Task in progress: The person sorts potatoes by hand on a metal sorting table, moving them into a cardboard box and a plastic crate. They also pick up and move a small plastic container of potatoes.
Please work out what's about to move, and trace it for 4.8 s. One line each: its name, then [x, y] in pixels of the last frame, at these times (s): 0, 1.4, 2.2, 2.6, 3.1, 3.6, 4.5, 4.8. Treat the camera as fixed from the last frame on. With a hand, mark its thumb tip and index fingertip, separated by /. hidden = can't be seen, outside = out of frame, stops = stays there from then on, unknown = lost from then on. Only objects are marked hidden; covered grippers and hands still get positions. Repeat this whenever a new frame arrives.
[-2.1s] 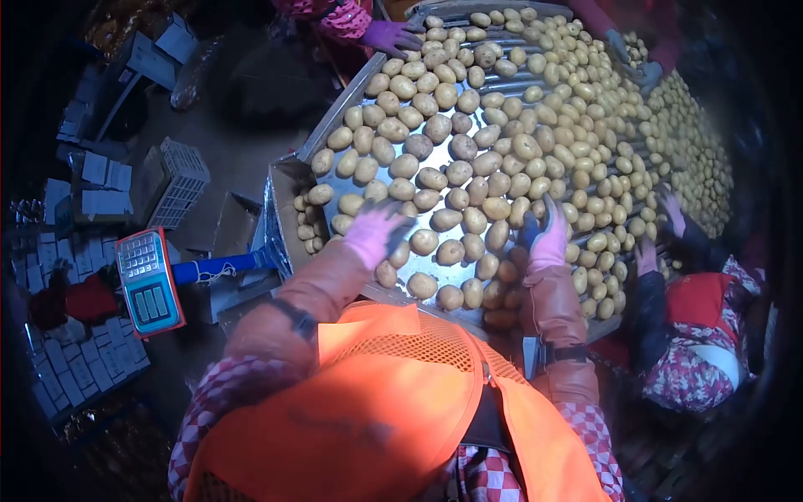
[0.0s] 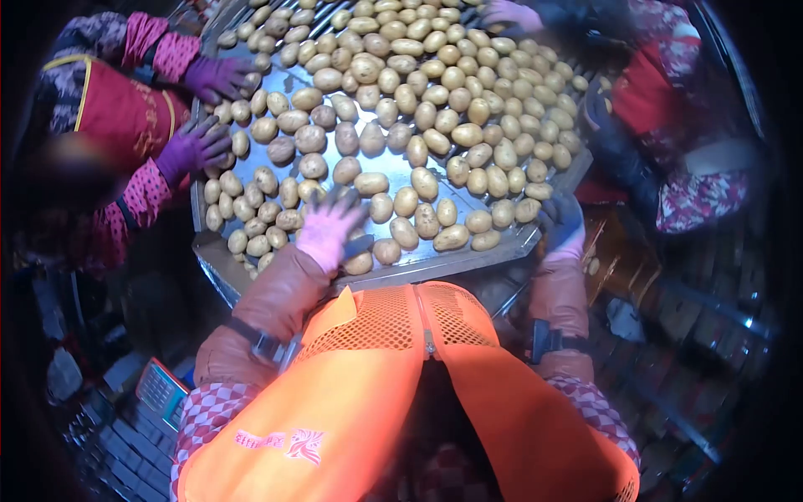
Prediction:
handful of yellow potatoes: hidden hidden [440, 188] hidden hidden hidden hidden [508, 145]
left hand: [356, 230]/[357, 203] [307, 254]/[306, 233] [350, 150]/[337, 116] [310, 218]/[294, 189] [361, 119]/[361, 91] [317, 139]/[309, 114] [386, 169]/[380, 143] [331, 192]/[322, 175]
right hand: [557, 205]/[557, 193] [443, 218]/[447, 209] [427, 201]/[423, 177] [430, 118]/[428, 98] [429, 99]/[428, 91] [497, 85]/[497, 83] [409, 89]/[402, 81] [509, 137]/[496, 120]

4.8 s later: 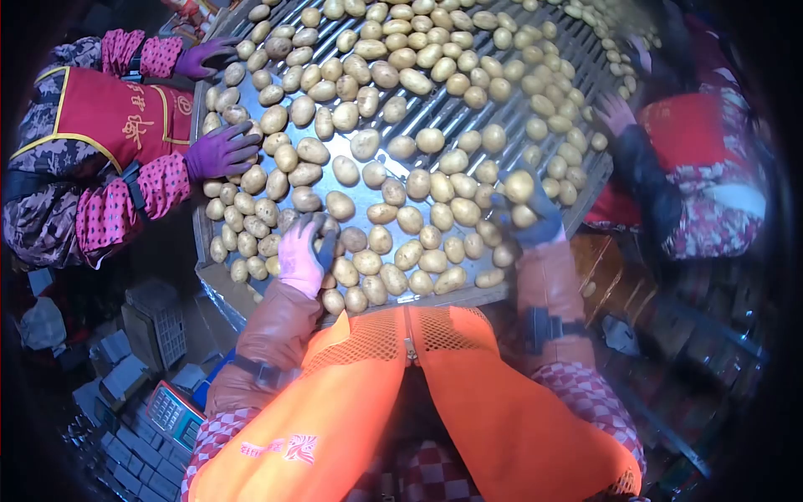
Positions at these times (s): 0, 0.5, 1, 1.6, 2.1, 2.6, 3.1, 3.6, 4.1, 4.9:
handful of yellow potatoes: [519, 195] [541, 341] hidden hidden hidden hidden hidden hidden hidden hidden
handful of small yellow potatoes: hidden hidden hidden [464, 170] [512, 239] [551, 309] [521, 340] hidden hidden hidden
oval yellow potato: hidden hidden hidden hidden hidden hidden hidden [471, 309] [488, 315] [494, 301]
left hand: [334, 235]/[325, 217] [377, 239]/[376, 207] [347, 251]/[341, 223] [329, 264]/[315, 239] [325, 260]/[316, 237] [333, 253]/[330, 235] [374, 228]/[393, 195] [370, 285]/[374, 269] [387, 251]/[391, 226] [456, 261]/[449, 230]
right hand: [522, 189]/[509, 165] [549, 326]/[538, 314] [481, 172]/[477, 159] [464, 145]/[460, 128] [446, 119]/[441, 106] [572, 302]/[557, 294] [542, 326]/[549, 311] [467, 284]/[453, 274] [479, 299]/[467, 277] [519, 263]/[474, 256]

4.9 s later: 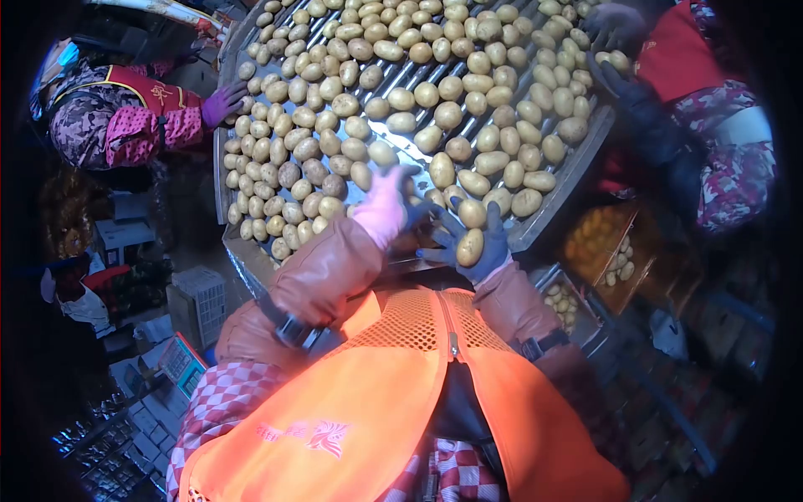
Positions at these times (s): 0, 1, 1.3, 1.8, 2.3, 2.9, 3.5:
left hand: [427, 204]/[417, 171] [444, 245]/[462, 221] [309, 182]/[285, 153] [337, 222]/[322, 192] [338, 217]/[322, 184] stops
right hand: [494, 200]/[444, 195] [449, 251]/[456, 224] [477, 152]/[468, 142] [427, 210]/[430, 190] [397, 177]/[401, 161] [552, 258]/[566, 242] [530, 136]/[526, 126]

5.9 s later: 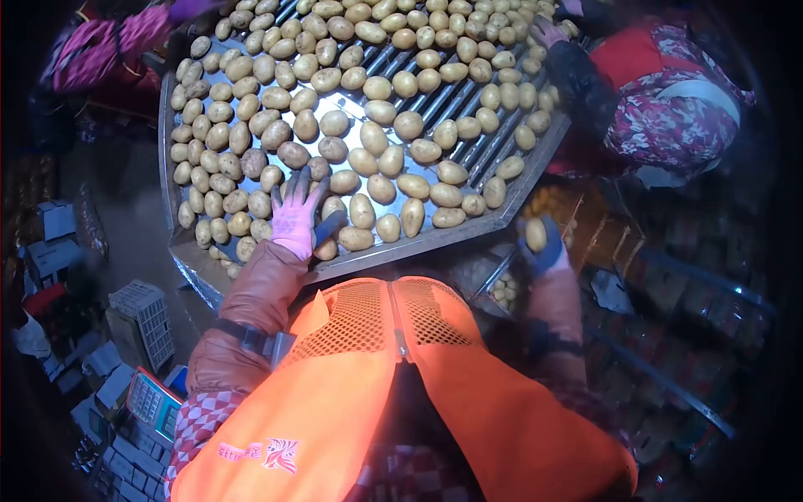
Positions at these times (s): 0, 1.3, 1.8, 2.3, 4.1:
large yellow potato: hidden hidden [356, 130] [381, 126] hidden
left hand: [339, 216]/[325, 177] [289, 175]/[276, 148] [287, 158]/[281, 121] [330, 115]/[315, 86] [259, 309]/[250, 290]
right hand: [535, 222]/[529, 217] [360, 230]/[342, 208] [373, 145]/[365, 123] [366, 136]/[360, 105] [425, 175]/[428, 152]

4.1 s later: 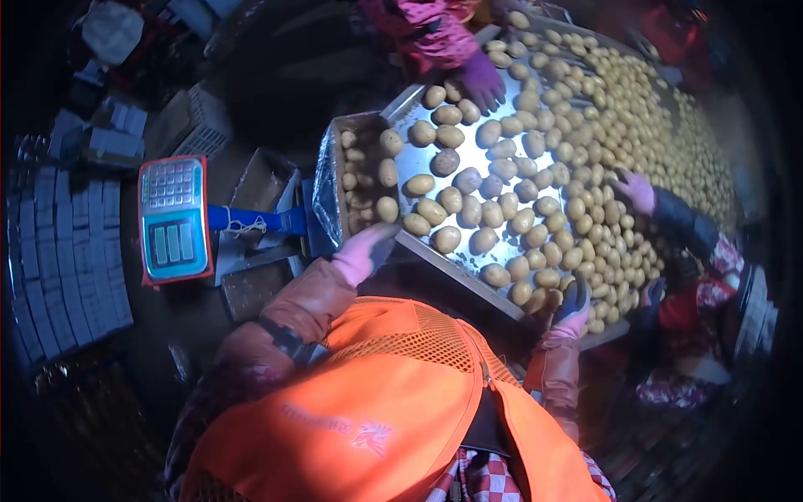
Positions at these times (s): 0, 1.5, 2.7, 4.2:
left hand: [383, 248]/[400, 229] [361, 186]/[362, 169] [387, 143]/[378, 122] [313, 206]/[304, 194]
right hand: [570, 284]/[578, 273] [557, 26]/[553, 19] outside outside

